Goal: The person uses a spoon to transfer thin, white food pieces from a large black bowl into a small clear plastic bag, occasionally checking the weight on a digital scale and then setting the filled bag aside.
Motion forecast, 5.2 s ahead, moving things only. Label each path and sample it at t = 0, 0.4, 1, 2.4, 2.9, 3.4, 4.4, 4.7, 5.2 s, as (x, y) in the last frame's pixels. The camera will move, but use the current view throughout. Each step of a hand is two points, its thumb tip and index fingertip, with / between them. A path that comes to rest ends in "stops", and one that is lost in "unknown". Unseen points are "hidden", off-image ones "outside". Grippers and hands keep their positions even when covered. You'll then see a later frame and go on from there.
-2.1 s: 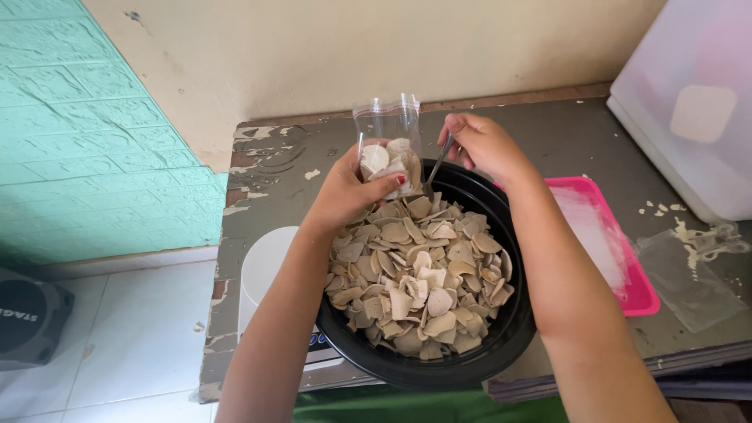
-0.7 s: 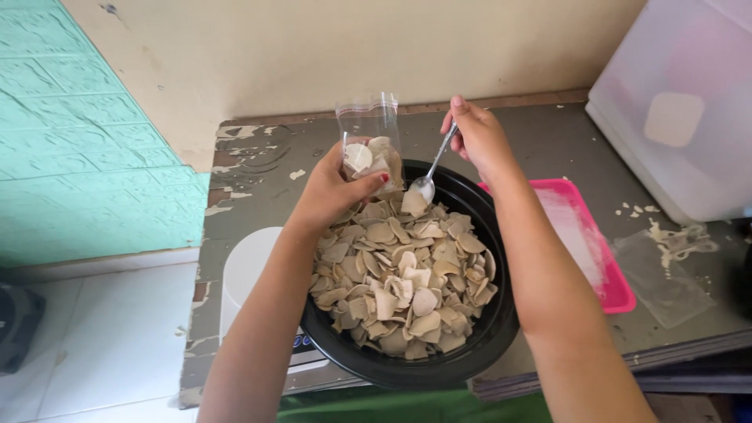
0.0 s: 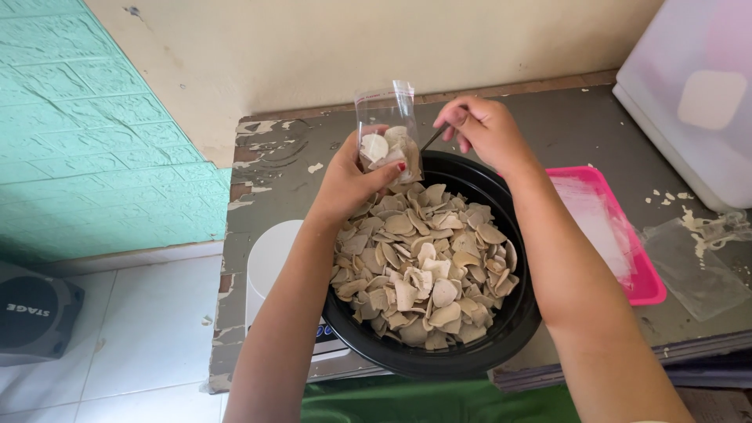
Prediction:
small clear plastic bag: (389, 139) (387, 138) (386, 141) (362, 121) (213, 166) (270, 249) (284, 173) (312, 169) (322, 164)
metal spoon: (434, 137) (436, 153) (446, 163) (437, 159) (423, 159) (429, 158) (359, 219) (371, 203) (379, 200)
left hand: (405, 172)/(386, 135) (402, 168)/(379, 127) (404, 166)/(379, 127) (362, 128)/(354, 112) (218, 182)/(198, 156) (267, 246)/(252, 236) (265, 268)/(218, 220) (303, 370)/(288, 341) (315, 364)/(292, 341)
right hand: (447, 105)/(439, 121) (444, 115)/(441, 137) (456, 117)/(452, 142) (446, 108)/(437, 131) (412, 148)/(412, 151) (416, 149)/(420, 148) (288, 215)/(301, 191) (313, 201)/(328, 180) (327, 200)/(349, 190)

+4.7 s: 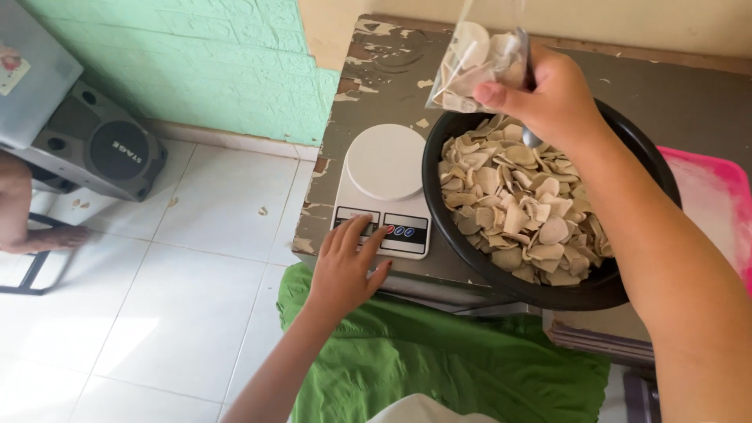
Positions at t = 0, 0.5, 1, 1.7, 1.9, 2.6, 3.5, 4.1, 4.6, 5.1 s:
small clear plastic bag: (482, 59) (490, 57) (485, 64) (471, 76) (459, 80) (490, 69) (386, 136) (389, 154) stops
metal spoon: (529, 112) (536, 111) (530, 113) (521, 116) (507, 103) (537, 88) (546, 86) (542, 87) (540, 85) (535, 88)
left hand: (390, 257)/(386, 228) (402, 256)/(388, 229) (325, 227)/(329, 216) (342, 187)/(352, 176) (417, 143)/(396, 91) (494, 93)/(491, 68) (390, 139)/(371, 146) (388, 138)/(377, 130) (322, 116)/(318, 111) (305, 112)/(307, 111)
right hand: (476, 91)/(484, 79) (484, 96)/(502, 95) (477, 101)/(493, 96) (468, 110)/(488, 111) (458, 119)/(485, 120) (495, 117)/(497, 65) (512, 84)/(505, 77) (511, 88)/(504, 84) stops

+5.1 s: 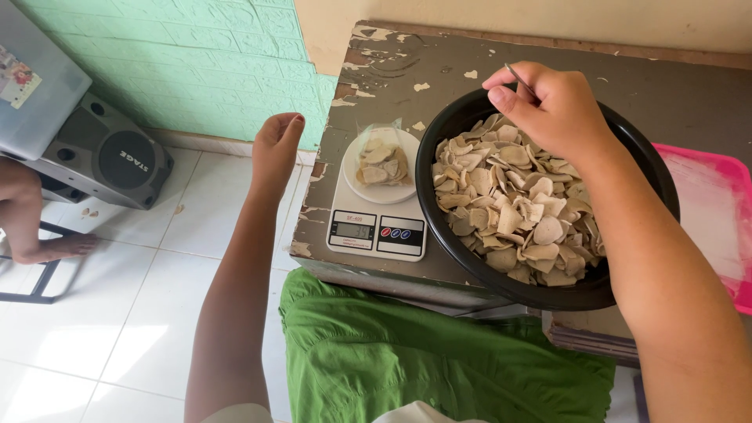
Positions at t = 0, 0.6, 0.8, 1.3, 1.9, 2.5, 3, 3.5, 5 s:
small clear plastic bag: (381, 159) (383, 159) (385, 159) (379, 65) outside outside (393, 9) (398, 1) outside
metal spoon: (524, 88) (518, 86) (508, 76) (487, 113) (483, 113) (483, 121) (486, 115) (487, 116) (691, 184)
left hand: (298, 118)/(301, 117) (369, 137)/(359, 140) (363, 136)/(360, 136) (348, 60)/(354, 61) outside outside (380, 4)/outside (393, 27)/outside (511, 103)/(513, 109)
right hand: (496, 92)/(488, 88) (501, 95)/(497, 86) (495, 84)/(497, 75) (483, 117)/(476, 90) (486, 121)/(482, 77) (478, 129)/(482, 86) (480, 124)/(482, 81) (483, 127)/(482, 82) (677, 195)/(687, 182)

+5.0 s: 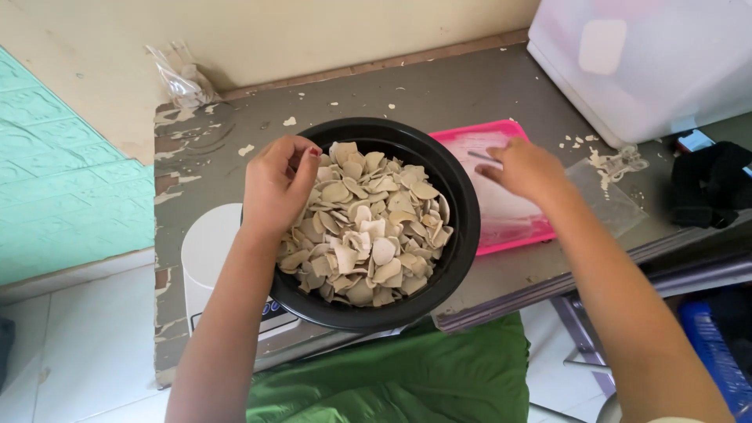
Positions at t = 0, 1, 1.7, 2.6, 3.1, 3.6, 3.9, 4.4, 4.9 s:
metal spoon: (486, 157) (450, 115) (391, 100) (446, 42) (439, 75) (406, 85) (400, 85) (379, 87) (374, 94)
small clear plastic bag: hidden (389, 104) (318, 65) (342, 105) (335, 117) (355, 119) (351, 112) (328, 100) (315, 89)
left hand: (310, 151)/(316, 154) (316, 136)/(343, 127) (320, 78)/(308, 71) (329, 125)/(327, 108) (332, 121)/(340, 119) (380, 151)/(377, 128) (340, 139)/(358, 105) (342, 131)/(334, 95) (283, 105)/(318, 90)
right hand: (480, 170)/(486, 156) (409, 87)/(390, 85) (373, 56)/(362, 81) (482, 11)/(457, 20) (469, 26)/(447, 27) (419, 38)/(397, 52) (414, 37)/(395, 51) (384, 53)/(375, 56) (405, 43)/(390, 72)

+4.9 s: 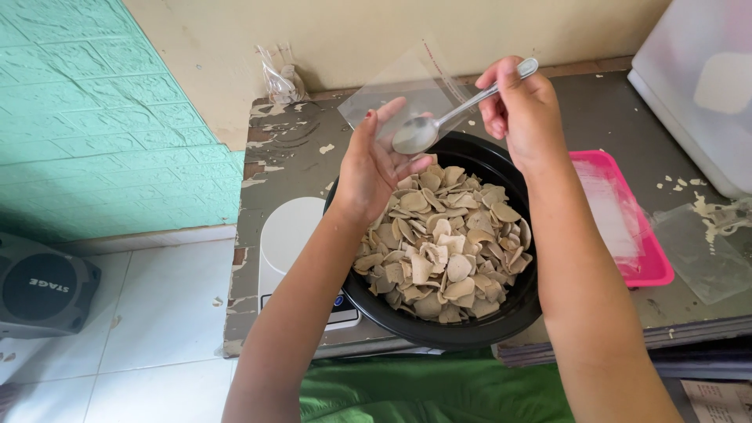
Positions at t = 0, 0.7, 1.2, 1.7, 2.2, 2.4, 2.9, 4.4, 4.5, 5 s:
metal spoon: (462, 109) (436, 102) (433, 118) (436, 95) (440, 97) (456, 117) (532, 96) (471, 142) (477, 137) (518, 99)
small clear plastic bag: (403, 100) (409, 113) (406, 115) (407, 117) (410, 121) (410, 122) (391, 117) (386, 128) (387, 128) (391, 134)
spoonful of thin white food pieces: hidden hidden hidden hidden hidden hidden hidden (439, 170) (445, 162) (467, 108)
left hand: (372, 113)/(403, 101) (361, 112)/(410, 113) (362, 109)/(398, 112) (366, 108)/(392, 108) (370, 111)/(380, 109) (366, 112)/(402, 114) (345, 109)/(383, 109) (344, 120)/(380, 123) (345, 119)/(380, 123) (351, 120)/(385, 123)
right hand: (505, 60)/(482, 89) (492, 78)/(468, 92) (487, 87)/(460, 103) (504, 76)/(476, 83) (505, 74)/(475, 88) (520, 66)/(489, 91) (636, 54)/(584, 78) (499, 86)/(485, 119) (513, 79)/(496, 113) (602, 51)/(563, 83)

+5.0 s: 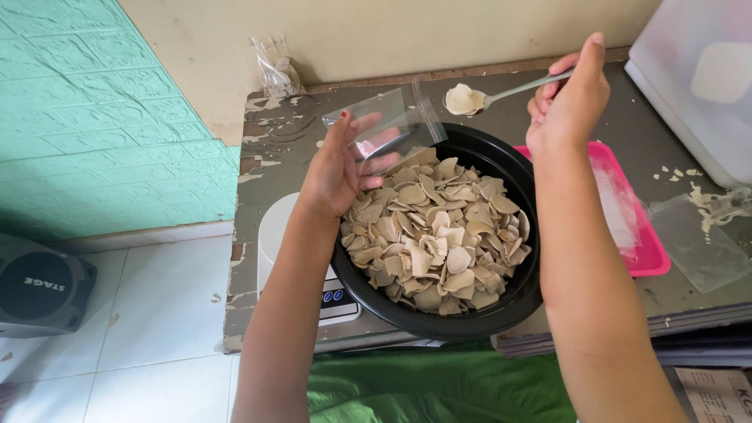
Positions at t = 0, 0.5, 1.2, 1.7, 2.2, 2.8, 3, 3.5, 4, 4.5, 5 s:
metal spoon: (515, 90) (436, 109) (456, 125) (441, 137) (442, 147) (488, 128) (486, 117) (430, 121) (460, 91) (455, 129) (445, 143)
small clear plastic bag: (387, 127) (390, 134) (380, 126) (378, 127) (379, 127) (381, 128) (380, 131) (388, 136) (370, 129) stops
spoonful of thin white food pieces: (463, 100) (377, 159) (358, 162) (357, 162) (358, 163) (359, 160) (361, 162) hidden hidden hidden hidden
spoonful of thin white food pieces: hidden hidden hidden hidden hidden (448, 168) (440, 141) (378, 138) (350, 132) (342, 135) (344, 136)
left hand: (346, 113)/(380, 116) (352, 119)/(387, 123) (343, 116)/(374, 118) (341, 115)/(374, 118) (340, 115)/(374, 119) (345, 115)/(375, 118) (347, 116)/(379, 119) (354, 119)/(387, 124) (331, 113)/(364, 119) stops
right hand: (599, 41)/(559, 73) (485, 61)/(460, 90) (485, 72)/(473, 99) (462, 101)/(456, 122) (453, 108)/(449, 129) (520, 48)/(506, 94) (553, 37)/(523, 83) (475, 66)/(460, 96) (502, 70)/(499, 80) (482, 78)/(470, 104) (465, 91)/(456, 116)

